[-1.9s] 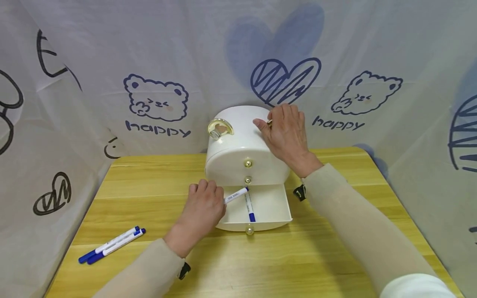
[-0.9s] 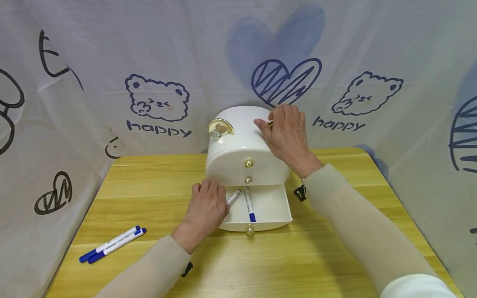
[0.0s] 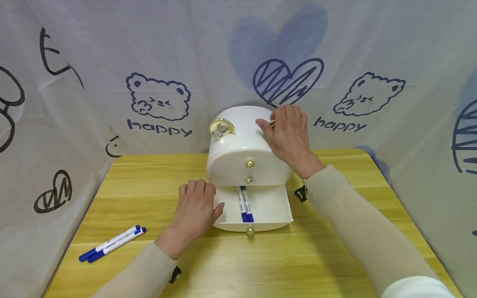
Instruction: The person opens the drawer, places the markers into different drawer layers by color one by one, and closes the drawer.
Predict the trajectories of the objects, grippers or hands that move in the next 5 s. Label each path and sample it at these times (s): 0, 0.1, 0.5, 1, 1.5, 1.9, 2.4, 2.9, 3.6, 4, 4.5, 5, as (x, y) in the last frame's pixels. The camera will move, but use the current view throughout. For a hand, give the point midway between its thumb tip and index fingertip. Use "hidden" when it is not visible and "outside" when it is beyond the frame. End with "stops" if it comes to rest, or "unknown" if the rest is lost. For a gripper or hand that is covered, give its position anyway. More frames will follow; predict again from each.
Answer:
left hand: (216, 197) (210, 196) (172, 199) (134, 216) (118, 235) (115, 242) (116, 242) (117, 243) (118, 242) (119, 244) (124, 244) (127, 244)

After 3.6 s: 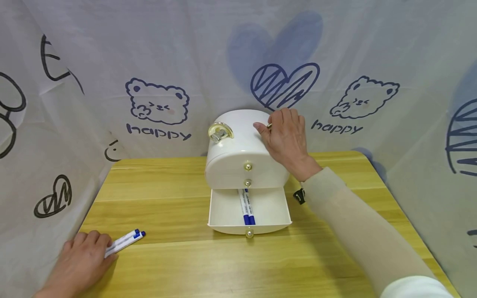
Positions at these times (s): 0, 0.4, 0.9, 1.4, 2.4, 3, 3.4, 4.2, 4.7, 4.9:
white marker with blue cap: (118, 249) (119, 249) (124, 249) (125, 248) (143, 231) (154, 222) (164, 218) (188, 211) (211, 203) (217, 203)
left hand: (118, 246) (118, 248) (123, 248) (127, 248) (144, 228) (157, 220) (167, 216) (185, 209) (205, 200) (210, 200)

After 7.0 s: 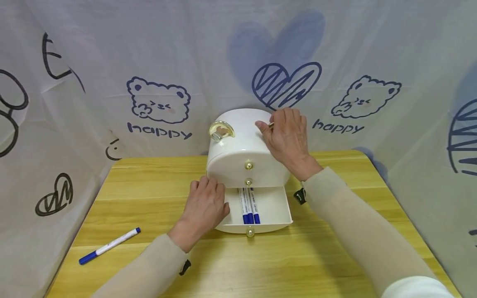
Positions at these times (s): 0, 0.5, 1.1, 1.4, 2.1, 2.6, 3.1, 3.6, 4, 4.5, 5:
white marker with blue cap: (110, 246) (110, 246) (110, 246) (110, 246) (110, 246) (114, 244) (114, 242) (129, 234) (144, 227) (157, 214) (172, 205)
left hand: (222, 196) (217, 199) (181, 204) (150, 215) (116, 236) (113, 239) (115, 240) (130, 233) (144, 226) (156, 213) (169, 205)

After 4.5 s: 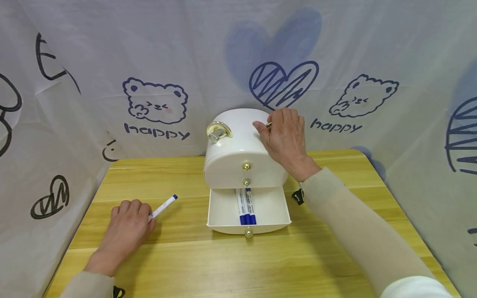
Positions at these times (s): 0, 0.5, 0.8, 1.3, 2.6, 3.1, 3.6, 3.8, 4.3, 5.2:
white marker with blue cap: (153, 216) (168, 207) (180, 206) (199, 207) (229, 199) (235, 206) stops
left hand: (154, 214) (167, 206) (177, 205) (193, 207) (217, 199) (219, 195) (218, 193) (218, 193) (218, 195) (232, 226)

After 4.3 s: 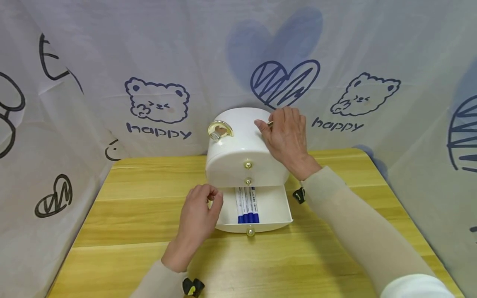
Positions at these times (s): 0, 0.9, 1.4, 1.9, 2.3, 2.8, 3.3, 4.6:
left hand: (219, 194) (234, 224) (245, 234) (252, 232) (252, 230) stops

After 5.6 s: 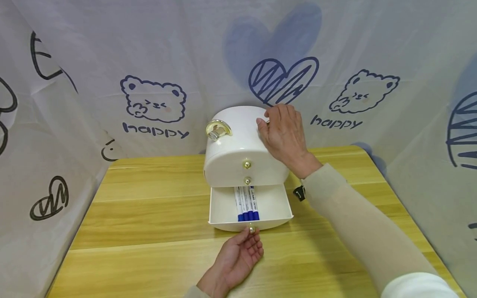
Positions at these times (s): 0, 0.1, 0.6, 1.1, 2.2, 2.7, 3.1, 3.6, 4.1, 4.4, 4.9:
white drawer with gold knob: (250, 210) (250, 210) (250, 210) (250, 210) (248, 199) (247, 195) stops
left hand: (251, 224) (251, 224) (252, 221) (251, 217) (249, 207) (247, 202) (247, 201) (247, 202) (247, 201) (248, 201) (247, 197)

